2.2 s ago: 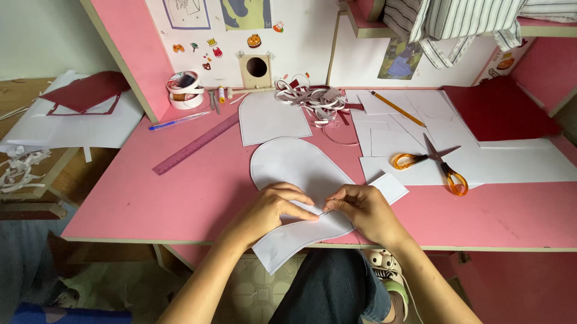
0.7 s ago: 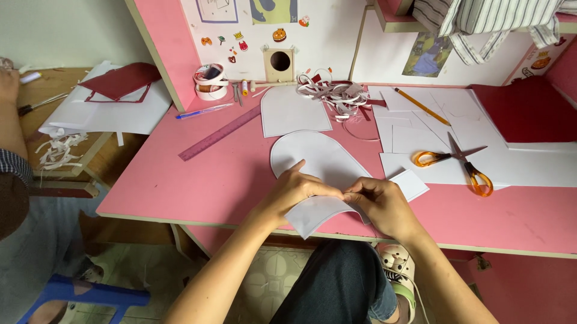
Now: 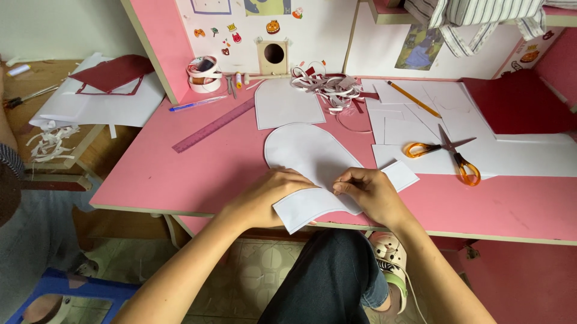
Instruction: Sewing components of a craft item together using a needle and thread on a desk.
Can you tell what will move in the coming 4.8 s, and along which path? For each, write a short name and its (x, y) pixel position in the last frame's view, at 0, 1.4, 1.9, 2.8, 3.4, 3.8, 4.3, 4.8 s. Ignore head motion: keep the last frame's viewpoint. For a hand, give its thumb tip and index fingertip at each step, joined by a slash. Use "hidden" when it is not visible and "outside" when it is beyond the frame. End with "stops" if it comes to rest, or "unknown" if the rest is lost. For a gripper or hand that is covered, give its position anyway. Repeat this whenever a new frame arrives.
red and white arched panel with stitched strip: (325, 182) (325, 177) (331, 171) (308, 165) (327, 173) stops
left hand: (302, 220)/(319, 198) (305, 201)/(309, 197) (316, 184)/(315, 182) (310, 177)/(312, 166) (312, 186)/(312, 176) (315, 189)/(318, 177) (316, 189)/(318, 178) (319, 193)/(325, 181)
right hand: (333, 186)/(332, 187) (332, 189)/(334, 190) (338, 192)/(338, 192) (386, 196)/(380, 190) (346, 201)/(340, 193) stops

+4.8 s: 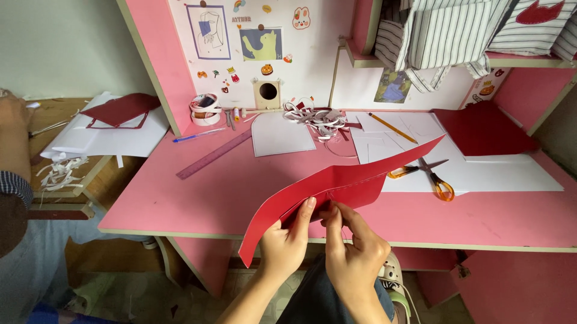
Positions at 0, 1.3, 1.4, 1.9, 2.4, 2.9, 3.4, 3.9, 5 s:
red and white arched panel with stitched strip: (320, 187) (319, 190) (320, 192) (314, 186) (317, 186) (318, 189) (312, 196) stops
sewing needle with thread: (331, 200) (325, 198) (325, 198) (324, 196) (323, 198) (322, 199) (322, 204) (323, 208) (317, 210)
left hand: (311, 204)/(315, 194) (304, 202)/(311, 198) (302, 202)/(313, 197) (310, 202)/(311, 188) (310, 200)/(308, 206) (308, 203)/(311, 204) (294, 204)/(304, 212) (292, 193)/(300, 210) (308, 211)/(312, 205)
right hand: (335, 209)/(331, 205) (334, 217)/(325, 202) (335, 215)/(324, 200) (331, 212)/(323, 200) (331, 214)/(321, 201) (328, 214)/(320, 203) (330, 217)/(320, 208) (328, 219)/(317, 212) (325, 220)/(314, 217)

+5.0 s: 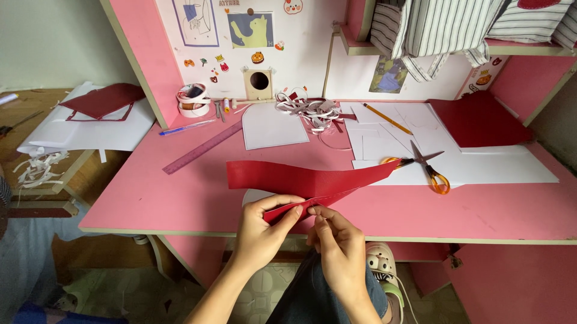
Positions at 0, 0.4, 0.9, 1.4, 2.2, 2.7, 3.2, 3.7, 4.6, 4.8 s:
red and white arched panel with stitched strip: (308, 190) (308, 190) (303, 192) (305, 189) (305, 189) (311, 197) (313, 198) (307, 198) (308, 200) (317, 203)
sewing needle with thread: (311, 206) (310, 206) (306, 206) (305, 206) (304, 207) (315, 211) (322, 215) (323, 218) (319, 217) hidden
left hand: (302, 208)/(305, 201) (301, 208)/(305, 204) (297, 208)/(306, 203) (294, 204)/(300, 201) (292, 206)/(297, 201) (300, 216)/(309, 211) (289, 212)/(301, 207) (303, 210)/(314, 210) (306, 216)/(314, 216) (310, 222)/(320, 219)
right hand: (319, 216)/(308, 213) (319, 217)/(306, 211) (319, 217)/(307, 208) (317, 216)/(303, 208) (315, 218)/(302, 209) (323, 220)/(306, 218) (324, 221)/(312, 221) (328, 223)/(313, 221) (324, 219)/(314, 220) (328, 219)/(325, 239)

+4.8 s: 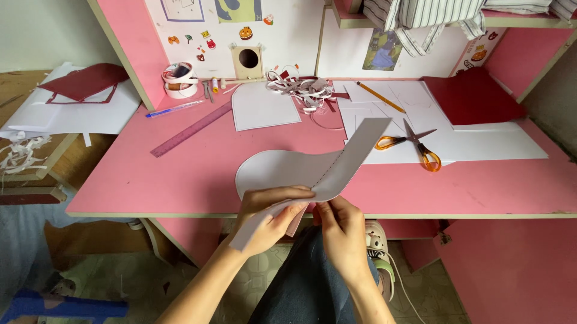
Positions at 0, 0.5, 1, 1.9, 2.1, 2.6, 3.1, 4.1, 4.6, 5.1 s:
red and white arched panel with stitched strip: (308, 181) (305, 184) (310, 174) (306, 155) (296, 149) (303, 163) (294, 174) (316, 163) (322, 161) (326, 164)
sewing needle with thread: hidden hidden hidden (305, 154) (306, 153) (329, 158) (339, 148) (356, 132) (331, 141) (331, 142)
left hand: (302, 200)/(311, 196) (290, 198)/(305, 195) (298, 179)/(306, 182) (292, 163)/(302, 162) (290, 158)/(303, 160) (298, 176)/(302, 181) (252, 192)/(279, 169) (241, 129)/(239, 131) (314, 156)/(306, 164) (330, 145)/(320, 162)
right hand: (320, 197)/(317, 217) (314, 204)/(304, 204) (315, 198)/(310, 209) (313, 180)/(319, 168) (395, 149)/(382, 156) (344, 144)/(334, 146) outside (365, 157)/(358, 149) (340, 150)/(335, 148) (342, 155)/(334, 148)

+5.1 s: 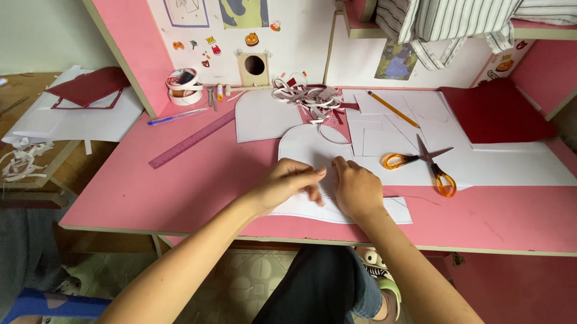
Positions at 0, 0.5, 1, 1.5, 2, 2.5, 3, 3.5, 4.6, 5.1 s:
red and white arched panel with stitched strip: (326, 186) (325, 186) (329, 187) (329, 187) (320, 186) (313, 192) (313, 192) (304, 196) stops
sewing needle with thread: (333, 162) (334, 161) (419, 160) (356, 159) (328, 167) (341, 149) (408, 129) (302, 197) (306, 198) (306, 201)
left hand: (329, 171)/(317, 190) (322, 177)/(302, 192) (321, 192)/(320, 184) (314, 184)/(305, 182) (305, 188)/(299, 187) (286, 191)/(283, 188) outside (268, 226)/(254, 201) (258, 212)/(253, 198) (258, 207)/(257, 185)
right hand: (345, 176)/(337, 167) (344, 174)/(338, 171) (426, 166)/(421, 163) (360, 166)/(358, 164) (338, 180)/(332, 174) (344, 163)/(344, 152) (423, 135)/(412, 132) (303, 195)/(301, 192) (309, 193)/(303, 192) (309, 195)/(303, 193)

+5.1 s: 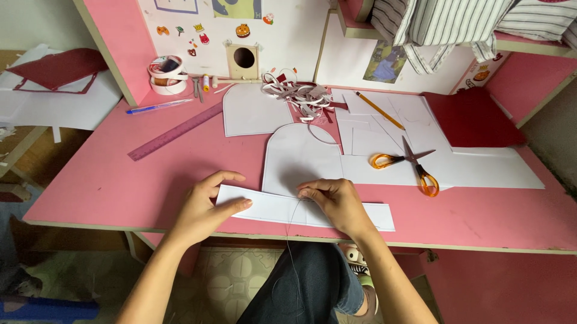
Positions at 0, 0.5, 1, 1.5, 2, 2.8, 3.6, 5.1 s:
red and white arched panel with stitched strip: (299, 189) (298, 187) (309, 177) (299, 183) (305, 182) (301, 184) (308, 178) (312, 180)
sewing needle with thread: (299, 197) (298, 197) (298, 197) (298, 196) (299, 196) (300, 195) (309, 187) (303, 197)
left hand: (249, 203)/(249, 180) (245, 196)/(248, 180) (311, 148)/(318, 139) (288, 205)/(280, 180) (296, 188)/(286, 185) (278, 195)/(280, 200) (287, 184)/(287, 191) (303, 187)/(301, 186)
right hand: (302, 191)/(295, 190) (300, 191)/(295, 191) (308, 192)/(303, 197) (301, 193)/(295, 191) (312, 193)/(309, 192) (305, 193)/(306, 191) (310, 192)/(311, 191) (312, 194)/(310, 198)

